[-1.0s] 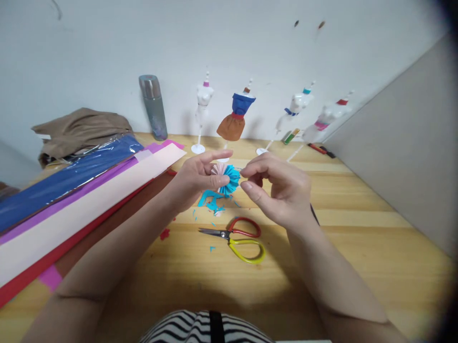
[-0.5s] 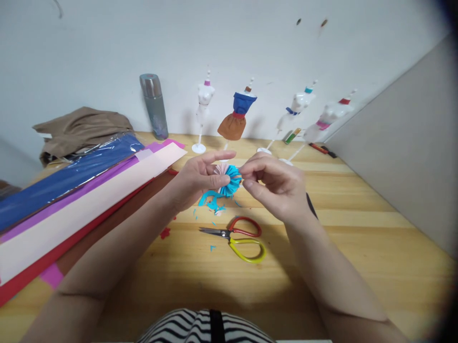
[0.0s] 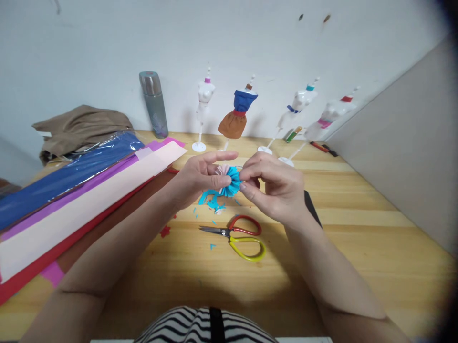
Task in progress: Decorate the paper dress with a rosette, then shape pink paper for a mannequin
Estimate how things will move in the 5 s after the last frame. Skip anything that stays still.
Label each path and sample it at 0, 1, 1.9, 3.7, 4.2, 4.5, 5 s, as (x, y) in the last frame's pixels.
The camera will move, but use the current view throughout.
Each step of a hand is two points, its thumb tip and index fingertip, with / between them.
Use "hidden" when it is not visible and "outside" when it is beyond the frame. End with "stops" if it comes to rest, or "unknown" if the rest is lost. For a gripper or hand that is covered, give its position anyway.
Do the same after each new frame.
pink and blue pleated paper rosette: (227, 180) (226, 178) (223, 170) (219, 189) (190, 237) (185, 249) (185, 249)
left hand: (235, 181)/(240, 156) (232, 179)/(236, 164) (228, 169)/(230, 162) (218, 151)/(222, 147) (203, 166)/(203, 174) (185, 178)/(181, 190) (180, 173)/(176, 183)
right hand: (236, 181)/(239, 188) (240, 180)/(241, 178) (235, 181)/(235, 191) (216, 183)/(222, 191) (181, 235)/(193, 240) (208, 193)/(209, 201) (236, 166)/(238, 176)

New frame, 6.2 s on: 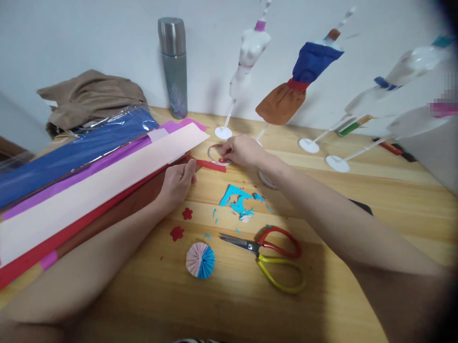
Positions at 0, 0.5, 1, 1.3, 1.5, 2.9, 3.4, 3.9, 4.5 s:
left hand: (198, 156)/(194, 184) (196, 157)/(194, 184) (195, 158)/(194, 184) (194, 157)/(195, 185) (193, 156)/(195, 185) (212, 147)/(207, 162) (211, 151)/(210, 162) (211, 152)/(212, 160) (239, 159)/(232, 174)
right hand: (226, 156)/(225, 158) (225, 158)/(221, 159) (229, 147)/(226, 154) (220, 209)/(220, 216) (215, 233)/(215, 245) (225, 159)/(220, 162) (226, 154)/(223, 156) (225, 145)/(225, 149) (242, 162)/(248, 164)

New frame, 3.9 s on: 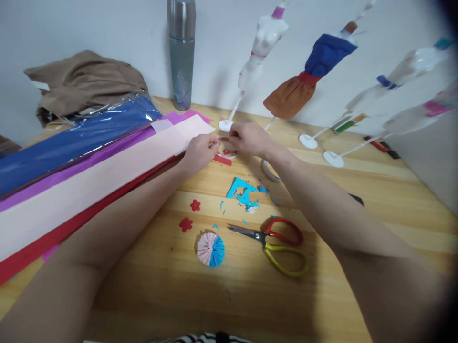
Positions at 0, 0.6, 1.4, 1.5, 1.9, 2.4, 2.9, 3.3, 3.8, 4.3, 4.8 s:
left hand: (216, 145)/(218, 152) (249, 151)/(241, 165) (262, 170)/(256, 184) (260, 172)/(254, 186) (256, 174)/(252, 187) (256, 177)/(256, 192) (252, 180)/(250, 196) (257, 184)/(250, 196) (260, 188)/(249, 195) (252, 187)/(242, 198) (248, 185)/(239, 195)
right hand: (230, 138)/(229, 142) (251, 154)/(258, 156) (219, 241)/(222, 251) (210, 252)/(209, 259) (208, 257)/(205, 262) (213, 244)/(208, 250) (207, 253)/(199, 253) (210, 250)/(201, 252) (213, 245)/(215, 258) (212, 243)/(205, 249) (217, 235)/(209, 235)

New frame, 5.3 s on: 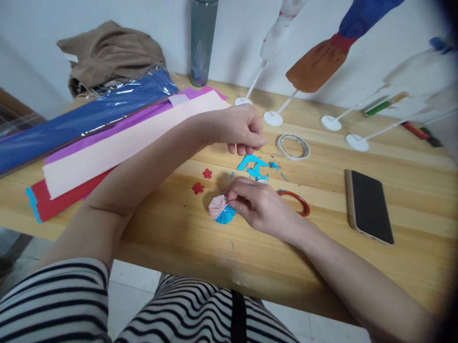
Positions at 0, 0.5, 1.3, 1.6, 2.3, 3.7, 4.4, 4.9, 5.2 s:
pink and blue pleated paper rosette: (223, 210) (273, 146) (275, 142) (278, 145) (280, 143) (272, 153) (234, 212) stops
small red paper flower: (207, 173) (207, 173) (207, 173) (207, 173) (207, 173) (207, 173) (207, 173) (207, 175) (224, 165)
left hand: (259, 147)/(253, 154) (283, 123)/(275, 142) (279, 141)/(273, 146) (278, 144)/(278, 149) (273, 151)/(274, 152) (280, 123)/(267, 139) (298, 80)/(284, 113) (315, 84)/(285, 117) (284, 101)/(271, 120)
right hand: (232, 198)/(232, 207) (292, 145)/(295, 154) (291, 141)/(296, 135) (274, 148)/(286, 129) (276, 148)/(286, 146) (276, 149)/(279, 151) (222, 172)/(224, 176) (210, 172)/(211, 172) (220, 165)/(228, 166)

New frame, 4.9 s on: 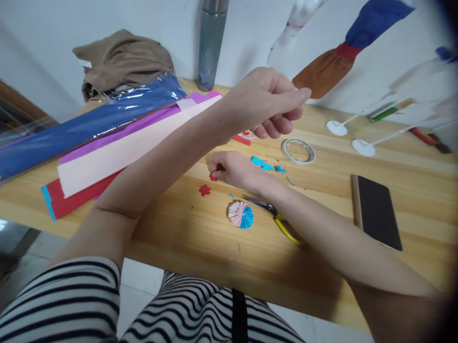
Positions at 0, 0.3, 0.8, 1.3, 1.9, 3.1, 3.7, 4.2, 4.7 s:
small red paper flower: (213, 177) (231, 168) (279, 152) (238, 176) hidden (228, 176) stops
larger layered red paper flower: (205, 190) (205, 190) (205, 190) (205, 190) (202, 191) (305, 137) (306, 129) (310, 134) (309, 141)
left hand: (324, 93)/(293, 123) (292, 108)/(280, 126) (274, 150)/(270, 156) (280, 130)/(271, 141) (283, 132)/(274, 144) (288, 145)/(289, 145) (289, 138)/(289, 139) (290, 142)/(290, 144) (289, 148)/(290, 150)
right hand: (216, 174)/(217, 175) (227, 167)/(235, 169) (276, 146)/(285, 143) (236, 171)/(240, 174) (206, 188)/(206, 195) (301, 139)/(309, 133) (323, 130)/(337, 121) (303, 138)/(319, 127) (297, 145)/(308, 134)

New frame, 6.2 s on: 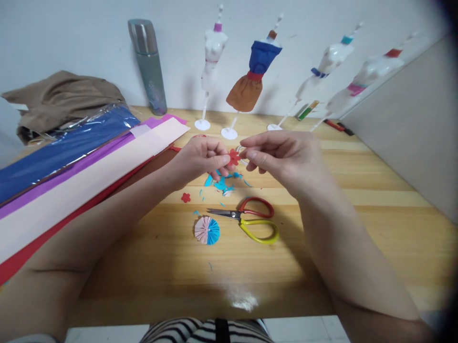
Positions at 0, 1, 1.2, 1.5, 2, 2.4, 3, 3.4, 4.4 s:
left hand: (235, 161)/(225, 163) (229, 142)/(229, 158) (229, 156)/(228, 160) (223, 156)/(222, 159) (224, 161)/(223, 164) (227, 150)/(223, 162) (228, 157)/(223, 165) (232, 147)/(224, 164) (225, 152)/(225, 160)
right hand: (239, 155)/(240, 149) (228, 156)/(240, 162) (223, 158)/(238, 165) (242, 136)/(239, 157) (225, 159)/(237, 165) (225, 154)/(240, 168) (219, 170)/(235, 164) (221, 163)/(238, 165) (226, 162)/(238, 164)

